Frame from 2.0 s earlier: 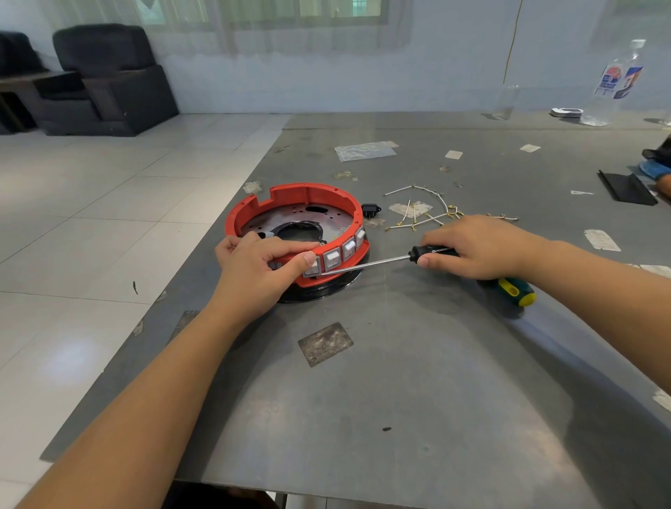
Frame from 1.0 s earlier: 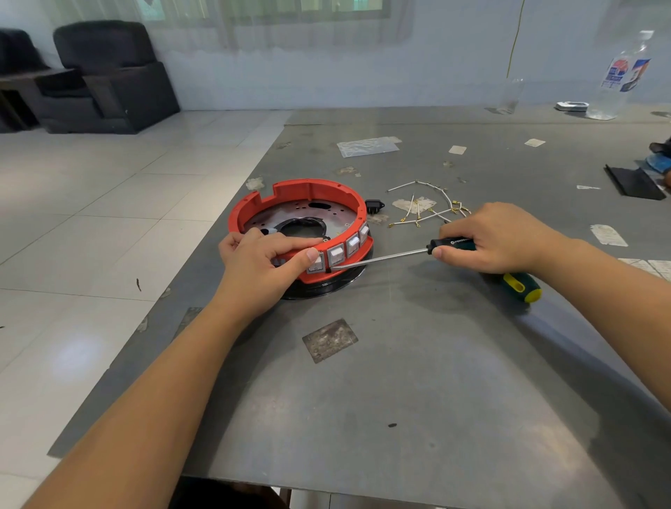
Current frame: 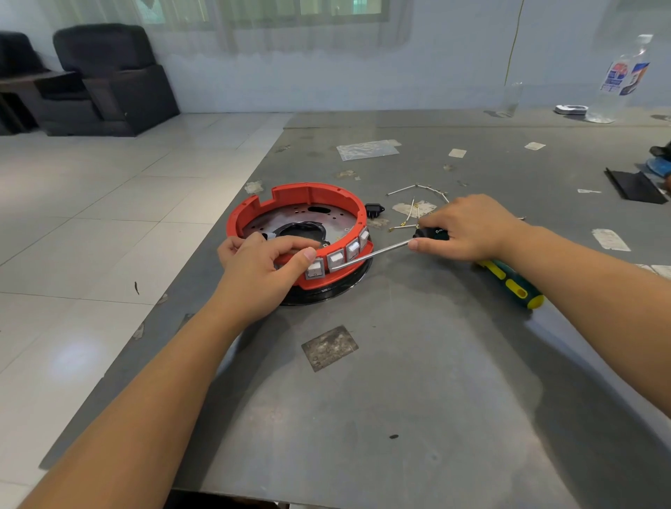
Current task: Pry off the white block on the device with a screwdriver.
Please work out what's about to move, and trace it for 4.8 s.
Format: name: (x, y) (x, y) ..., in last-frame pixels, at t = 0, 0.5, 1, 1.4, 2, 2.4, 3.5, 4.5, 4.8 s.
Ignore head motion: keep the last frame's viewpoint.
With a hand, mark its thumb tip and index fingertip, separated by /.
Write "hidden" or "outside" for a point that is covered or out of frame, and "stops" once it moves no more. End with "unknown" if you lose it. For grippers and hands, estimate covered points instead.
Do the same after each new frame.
teal and black screwdriver: (406, 242) (394, 237) (410, 251) (418, 260) (398, 302) stops
small white-grey switch block: (315, 269) (315, 269) (315, 269) (315, 269) (315, 269) (314, 269) (314, 270) (319, 273) (343, 255)
left hand: (308, 243)/(320, 248) (307, 239)/(319, 253) (301, 247)/(315, 243) (301, 262)/(310, 255) (298, 262)/(310, 254) (300, 268)/(306, 260) (298, 264)/(296, 259) (300, 263)/(306, 250) (328, 254)/(336, 240)
right hand: (412, 242)/(442, 240) (398, 234)/(420, 230) (418, 250)/(446, 248) (431, 260)/(460, 264) (399, 309)/(409, 283) (310, 282)/(310, 257) (311, 275)/(313, 256) (321, 282)/(316, 268) (350, 265)/(357, 247)

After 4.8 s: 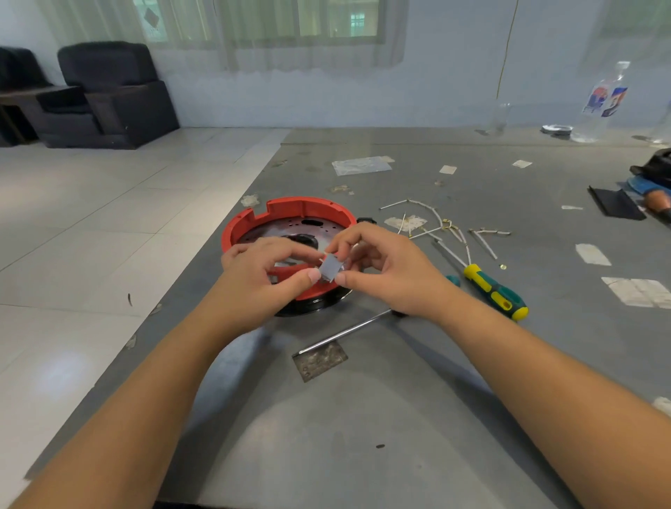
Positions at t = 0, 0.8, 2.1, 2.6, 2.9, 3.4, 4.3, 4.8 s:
teal and black screwdriver: (383, 315) (383, 315) (381, 317) (391, 297) (399, 281) (418, 269) (415, 273) (412, 273)
small white-grey switch block: (331, 268) (396, 224) (383, 224) stops
left hand: (317, 267)/(326, 253) (323, 265)/(319, 260) (313, 267)/(317, 255) (331, 294)/(327, 293) (329, 288)/(321, 292) (322, 276)/(319, 251) (307, 265)/(319, 258) (309, 259)/(322, 264)
right hand: (339, 277)/(346, 261) (382, 235)/(387, 216) (387, 306)/(387, 293) (397, 293)/(412, 291) (402, 274)/(424, 275) (417, 267)/(443, 275) (406, 268)/(433, 274) (401, 270)/(426, 276)

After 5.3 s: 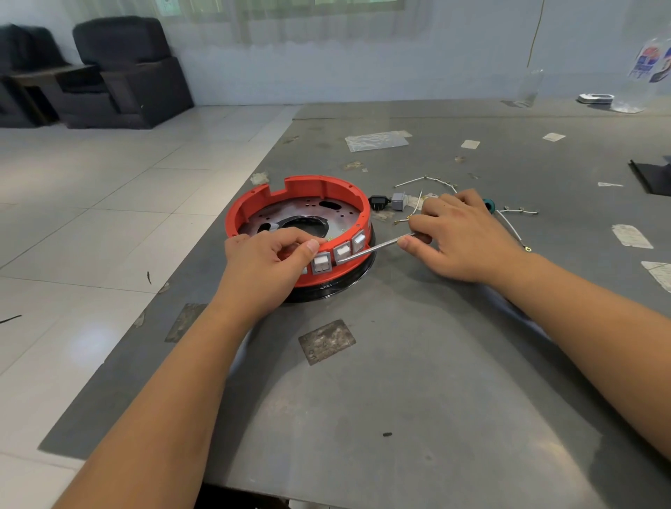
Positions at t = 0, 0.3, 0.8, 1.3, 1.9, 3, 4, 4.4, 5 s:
teal and black screwdriver: (411, 236) (405, 229) (418, 248) (419, 254) (417, 244) (422, 250) (405, 246) (396, 237) (405, 256)
left hand: (314, 235)/(333, 237) (316, 235)/(329, 235) (305, 236)/(328, 236) (305, 251)/(324, 239) (306, 260)/(319, 240) (311, 258)/(321, 247) (313, 249)/(322, 238) stops
right hand: (404, 236)/(427, 241) (396, 230)/(420, 233) (411, 246)/(438, 257) (412, 250)/(437, 265) (412, 242)/(438, 250) (415, 248)/(443, 256) (398, 244)/(422, 254) (388, 235)/(414, 241) (394, 250)/(431, 264)

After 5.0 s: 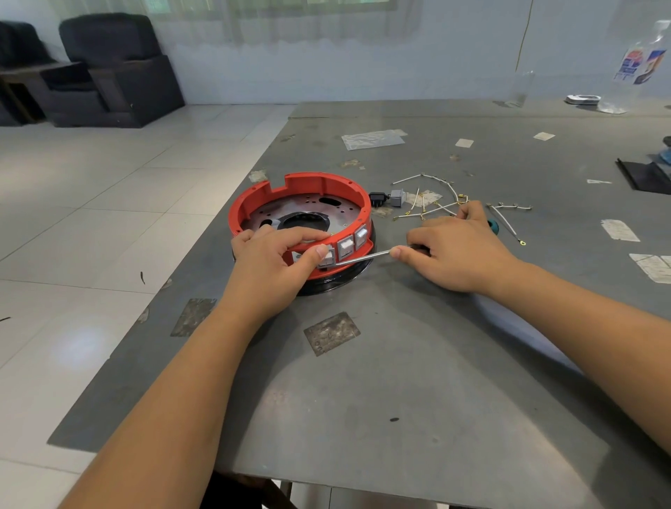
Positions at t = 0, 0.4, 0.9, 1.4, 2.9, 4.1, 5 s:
teal and black screwdriver: (407, 250) (407, 252) (396, 245) (392, 238) (391, 289) stops
small white-grey switch block: (326, 256) (326, 256) (326, 256) (326, 256) (329, 257) (344, 246) (391, 204)
left hand: (321, 243)/(331, 235) (323, 241)/(329, 236) (321, 242)/(326, 236) (322, 239)/(328, 240) (323, 240)/(328, 235) (341, 259)/(333, 238) (328, 256)/(328, 231)
right hand: (396, 244)/(431, 257) (394, 247)/(428, 261) (373, 245)/(397, 254) (372, 241)/(392, 246) (337, 273)/(348, 240) (348, 253)/(343, 231) (388, 205)/(394, 200)

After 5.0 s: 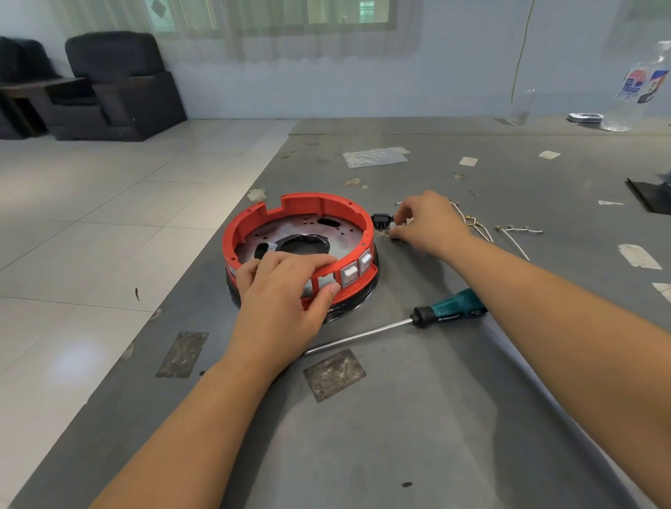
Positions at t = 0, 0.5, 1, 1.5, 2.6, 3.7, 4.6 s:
teal and black screwdriver: (402, 323) (402, 323) (404, 327) (402, 326) (427, 282) (416, 267) (410, 267)
left hand: (330, 287)/(330, 259) (330, 287)/(330, 257) (337, 276)/(332, 254) (353, 251)/(339, 252) (311, 267)/(326, 262) (307, 259)/(318, 256) (308, 263)/(319, 267)
right hand: (393, 228)/(399, 223) (394, 227)/(400, 223) (385, 331)/(403, 313) (389, 330)/(404, 317) (423, 274)/(429, 274) (410, 263)/(435, 268) (391, 264)/(424, 268)

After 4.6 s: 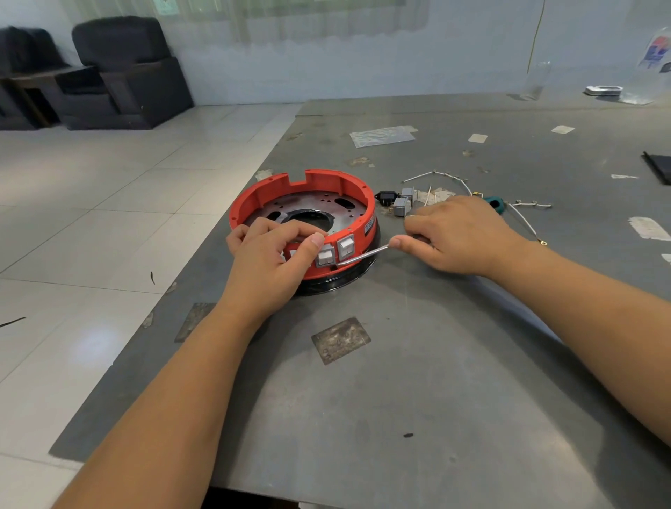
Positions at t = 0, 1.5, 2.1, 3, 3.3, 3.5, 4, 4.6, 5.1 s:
teal and black screwdriver: (414, 237) (415, 244) (428, 245) (408, 225) (407, 224) (410, 224) (414, 242) (413, 235) (412, 250)
left hand: (315, 234)/(325, 239) (321, 235)/(324, 233) (322, 235)/(325, 233) (324, 239)/(331, 236) (324, 240)/(326, 237) (329, 246)/(327, 239) (324, 235)/(323, 239) (323, 231)/(323, 240) (316, 231)/(324, 238)
right hand: (396, 236)/(428, 241) (392, 243)/(427, 248) (405, 244)/(450, 253) (386, 236)/(426, 229) (385, 237)/(419, 232) (385, 236)/(422, 231) (383, 253)/(436, 250) (379, 244)/(420, 237) (375, 257)/(430, 258)

